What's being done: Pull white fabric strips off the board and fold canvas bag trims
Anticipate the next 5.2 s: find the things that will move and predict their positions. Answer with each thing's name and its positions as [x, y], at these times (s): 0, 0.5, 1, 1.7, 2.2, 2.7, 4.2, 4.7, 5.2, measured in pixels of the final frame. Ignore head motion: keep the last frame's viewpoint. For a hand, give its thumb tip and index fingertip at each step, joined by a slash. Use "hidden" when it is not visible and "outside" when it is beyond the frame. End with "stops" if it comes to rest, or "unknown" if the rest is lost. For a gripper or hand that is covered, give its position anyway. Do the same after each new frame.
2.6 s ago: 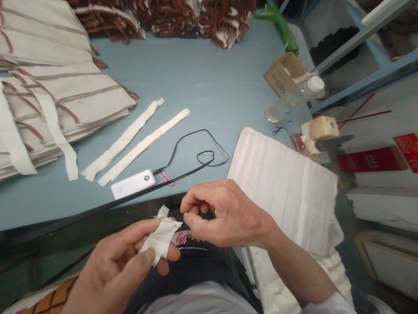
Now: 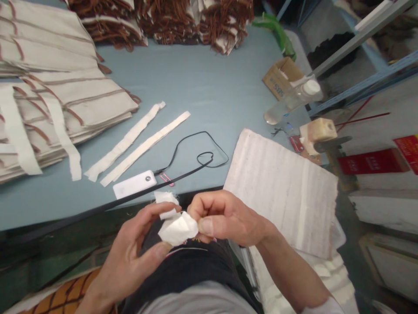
long white fabric strip: [178, 229] [177, 221] [173, 219] [182, 188] [184, 191] [181, 200] [184, 191] [183, 185] [180, 192]
short white ribbon strip: [166, 200] [172, 205] [165, 202] [156, 199] hidden hidden [163, 211] [157, 212] [145, 228]
left hand: [174, 237]/[172, 212] [175, 235]/[175, 227] [171, 230]/[177, 219] [168, 201]/[154, 222] [173, 207]/[172, 216] [171, 213]/[175, 219] [167, 190]/[166, 211] [165, 197]/[163, 205] [155, 198]/[157, 222]
right hand: [187, 231]/[195, 227] [191, 209]/[196, 211] [190, 201]/[193, 205] [192, 184]/[193, 189] [190, 184]/[191, 189] [189, 188]/[191, 192] [189, 185]/[194, 193] [196, 178]/[197, 185] [194, 170]/[193, 178]

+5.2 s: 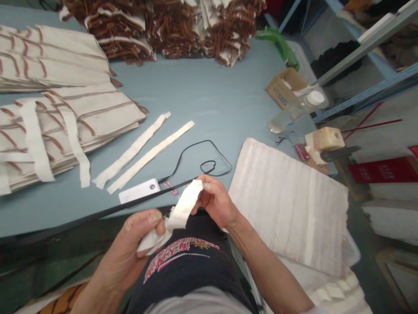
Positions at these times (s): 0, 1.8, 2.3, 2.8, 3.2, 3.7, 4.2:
long white fabric strip: [184, 205] hidden [100, 11] [141, 72] [147, 85] [188, 143] hidden
left hand: [161, 212]/[162, 235] [121, 164]/[139, 167] [195, 204]/[192, 197] [186, 176]/[180, 173] [190, 179]/[184, 174] [190, 183]/[184, 178] [183, 168]/[177, 163]

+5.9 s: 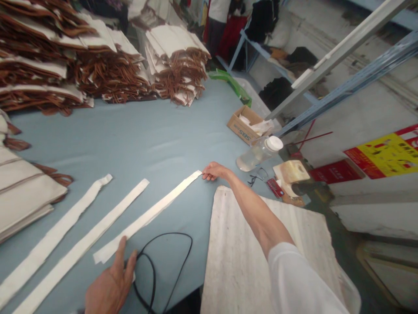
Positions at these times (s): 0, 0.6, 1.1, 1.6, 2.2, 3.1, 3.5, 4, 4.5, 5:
long white fabric strip: [150, 215] [157, 210] [163, 207] stops
short white ribbon strip: hidden hidden [111, 269] outside outside hidden outside outside outside outside
right hand: [199, 170]/[199, 171] [202, 167]/[204, 166] [171, 215]/[167, 216] outside outside unknown

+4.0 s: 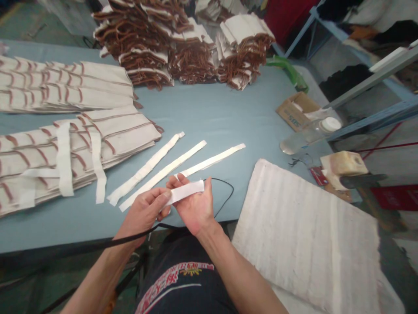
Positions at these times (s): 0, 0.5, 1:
short white ribbon strip: [184, 191] [180, 197] [190, 237]
left hand: [174, 194]/[169, 207] [179, 202]/[177, 212] [167, 230]/[181, 238]
right hand: [208, 176]/[180, 177] [168, 197]/[153, 194] [181, 232]/[172, 237]

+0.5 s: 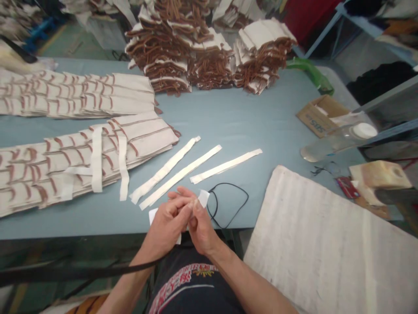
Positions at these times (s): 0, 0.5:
short white ribbon strip: [202, 200] [209, 241]
left hand: [201, 205]/[198, 215] [188, 231]/[198, 240]
right hand: [193, 199]/[175, 195] [200, 234]/[190, 238]

